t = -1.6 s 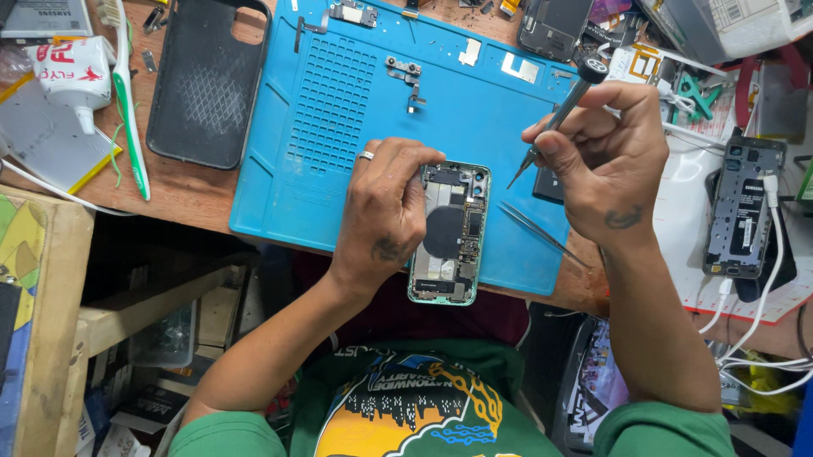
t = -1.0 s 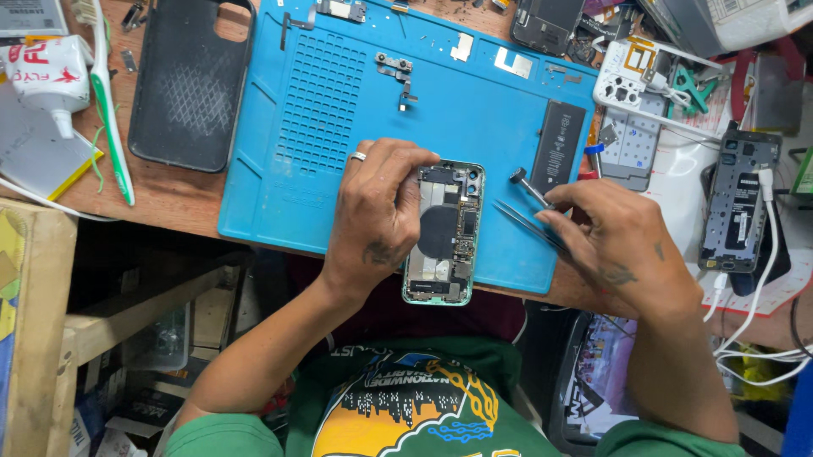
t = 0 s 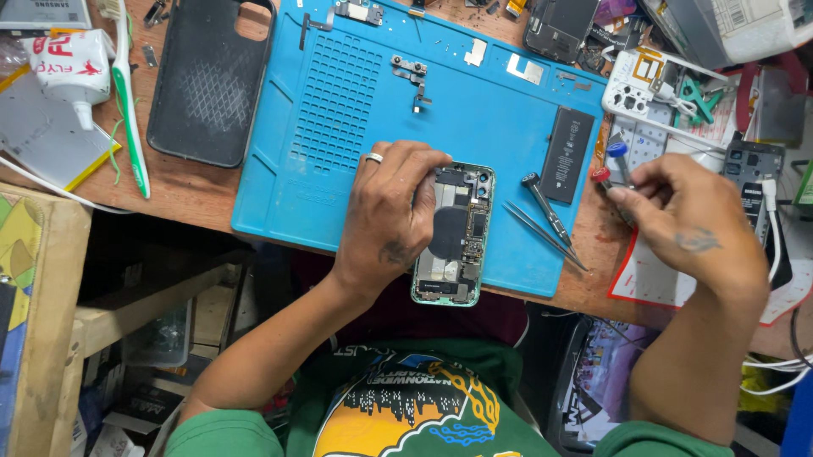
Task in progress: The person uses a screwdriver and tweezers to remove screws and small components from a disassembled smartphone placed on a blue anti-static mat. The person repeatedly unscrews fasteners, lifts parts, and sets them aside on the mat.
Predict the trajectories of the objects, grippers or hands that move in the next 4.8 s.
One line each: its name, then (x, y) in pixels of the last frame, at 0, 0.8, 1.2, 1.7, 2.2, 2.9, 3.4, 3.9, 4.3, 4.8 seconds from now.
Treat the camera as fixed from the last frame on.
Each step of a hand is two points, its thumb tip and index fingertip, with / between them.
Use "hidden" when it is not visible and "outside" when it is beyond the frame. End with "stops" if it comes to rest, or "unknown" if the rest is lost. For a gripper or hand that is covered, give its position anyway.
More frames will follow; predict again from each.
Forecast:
blue-capped precision screwdriver: (626, 176) (534, 147) (502, 153) (499, 151) (490, 152) (499, 152) (505, 151) (502, 151) (508, 148) (524, 150)
left hand: (431, 175)/(443, 161) (433, 181)/(446, 154) (432, 181)/(445, 151) (431, 181)/(445, 151) (431, 180)/(445, 150) (432, 180)/(445, 150) (432, 178)/(444, 153) (429, 177)/(445, 153) (431, 180)/(443, 153) (447, 184)/(446, 156)
right hand: (618, 193)/(640, 177) (499, 168)/(575, 111) (480, 167)/(526, 123) (473, 167)/(518, 122) (471, 170)/(500, 123) (483, 157)/(513, 113) (501, 162)/(528, 117) (489, 169)/(526, 117) (500, 161)/(538, 115) (516, 159)/(565, 113)

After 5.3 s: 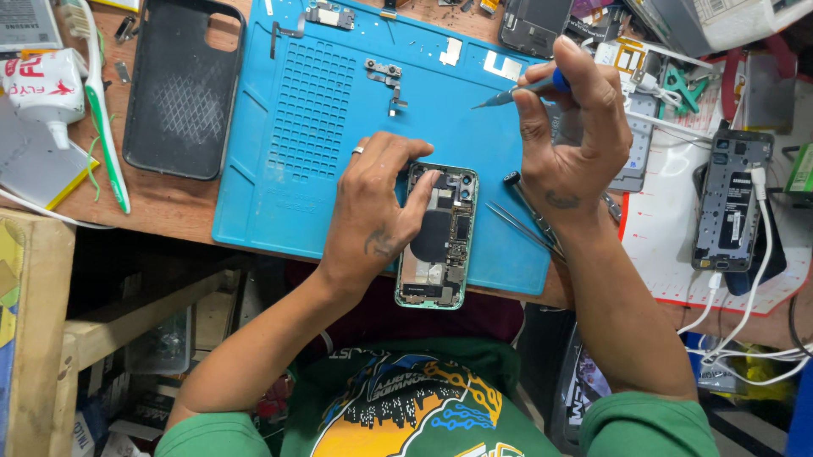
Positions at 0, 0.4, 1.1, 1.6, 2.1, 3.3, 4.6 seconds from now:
blue-capped precision screwdriver: (521, 91) (517, 96) (522, 90) (520, 91) (519, 89) (531, 137) (528, 159)
left hand: (434, 175)/(426, 152) (445, 128)/(445, 117) (445, 74)/(453, 75) (468, 96)/(464, 94) (456, 91)/(459, 98) (436, 146)/(440, 140) (465, 210)/(446, 213)
right hand: (519, 94)/(564, 51) (512, 95)/(552, 52) (512, 74)/(561, 23) (514, 92)/(558, 49) (518, 96)/(561, 56) (523, 143)/(583, 89) (523, 164)/(579, 114)

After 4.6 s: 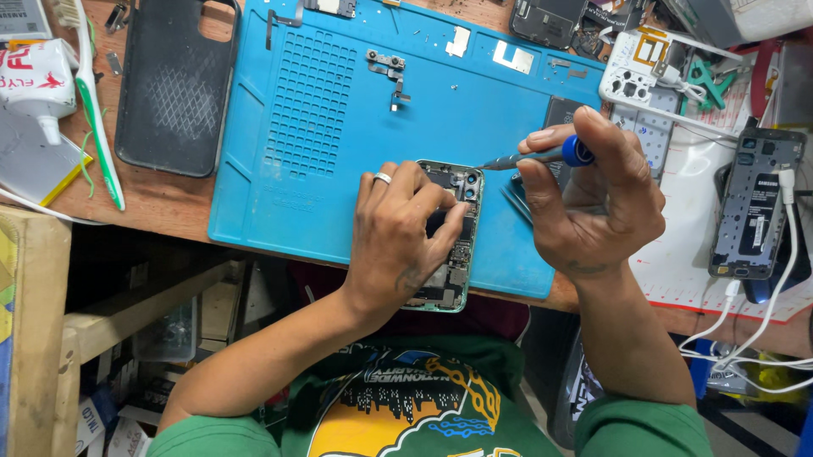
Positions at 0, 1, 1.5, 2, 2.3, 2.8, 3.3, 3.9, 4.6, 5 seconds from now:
opened mint-green smartphone: (447, 236) (445, 234) (444, 235) (438, 234) (437, 237) (442, 233) (445, 237) (458, 234) (463, 226) (463, 226)
blue-capped precision screwdriver: (531, 159) (518, 162) (511, 160) (512, 157) (505, 157) (501, 162) (502, 162) (506, 173) (494, 176) (493, 176)
left hand: (464, 209)/(445, 212) (451, 200)/(439, 202) (448, 198)/(436, 202) (448, 269)/(429, 252) (414, 324)/(427, 273) (407, 302)/(427, 271) (424, 313)/(432, 277) (426, 282)/(451, 267) (436, 262)/(455, 252) (434, 265)/(454, 253)
right hand: (526, 164)/(587, 112) (512, 167)/(564, 119) (505, 167)/(553, 118) (506, 162)/(552, 115) (498, 162)/(543, 117) (495, 168)/(540, 124) (497, 168)/(542, 123) (493, 173)/(518, 151) (480, 179)/(495, 155) (480, 180)/(494, 157)

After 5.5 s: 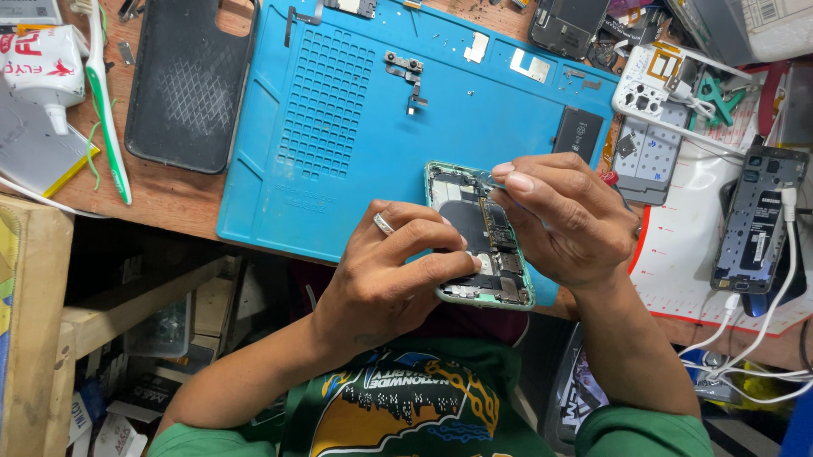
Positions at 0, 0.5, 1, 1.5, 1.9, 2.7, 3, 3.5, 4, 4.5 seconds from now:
opened mint-green smartphone: (478, 236) (474, 237) (469, 239) (465, 237) (465, 235) (468, 233) (470, 234) (475, 236) (480, 265) (475, 276)
blue-capped precision screwdriver: (500, 187) (492, 209) (483, 232) (475, 234) (499, 211) (543, 169) (557, 170) (513, 215) (511, 197) (511, 197)
red-capped precision screwdriver: (612, 180) (612, 180) (612, 180) (612, 180) (612, 180) (612, 180) (612, 180) (612, 180) (616, 192) (615, 221)
left hand: (446, 275)/(471, 264) (441, 273)/(464, 264) (447, 274)/(465, 263) (443, 271)/(461, 260) (442, 273)/(460, 261) (435, 269)/(458, 248) (437, 269)/(460, 248) (446, 275)/(463, 244) (444, 296)/(466, 279) (448, 303)/(460, 293)
right hand: (495, 193)/(513, 175) (480, 227)/(487, 207) (485, 235)/(472, 224) (479, 247)/(466, 236) (492, 222)/(496, 206) (564, 199)/(602, 169) (567, 188)/(606, 139) (509, 238)/(517, 193) (615, 204)/(627, 189) (586, 223)/(635, 205)

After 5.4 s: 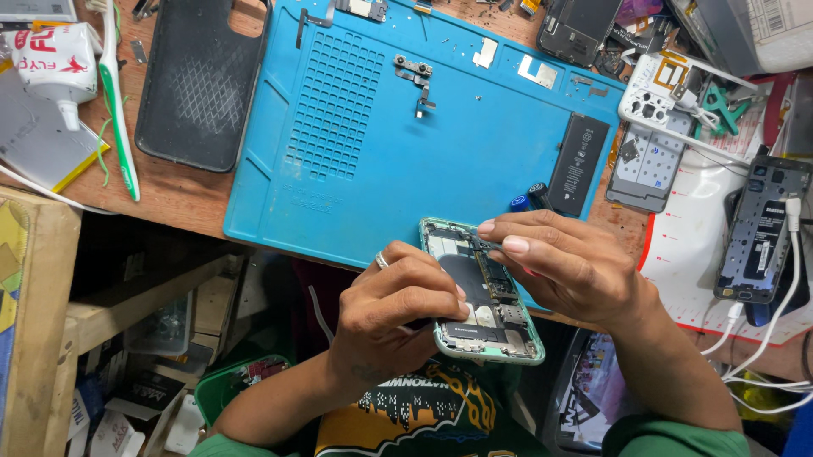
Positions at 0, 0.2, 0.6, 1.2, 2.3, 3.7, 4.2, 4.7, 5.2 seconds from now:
red-capped precision screwdriver: (495, 249) (495, 251) hidden hidden hidden hidden (493, 263) (511, 266) (580, 184)
right hand: (497, 256)/(512, 234) (493, 258)/(506, 237) (489, 301)/(479, 275) (497, 302)/(476, 279) (488, 302)/(472, 287) (487, 271)/(479, 265) (487, 255)/(496, 239) (494, 260)/(517, 237) (573, 182)/(624, 177)

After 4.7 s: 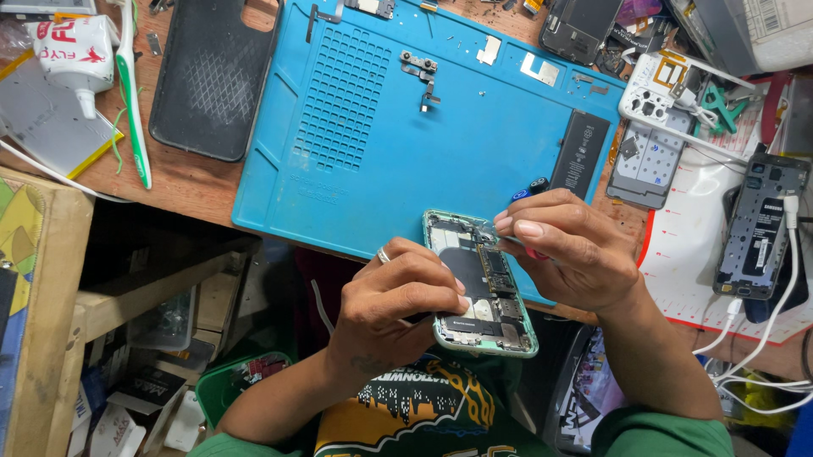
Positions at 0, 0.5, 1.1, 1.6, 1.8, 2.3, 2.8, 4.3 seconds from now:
red-capped precision screwdriver: (514, 246) (580, 170) (538, 152) (533, 156) (533, 154) (524, 145) (523, 143) (502, 221)
right hand: (495, 250)/(518, 224) (573, 175)/(622, 167) (535, 165)/(561, 163) (542, 181)/(538, 147) (550, 179)/(529, 143) (521, 160)/(509, 125) (522, 155)/(486, 106) (521, 260)/(517, 242)

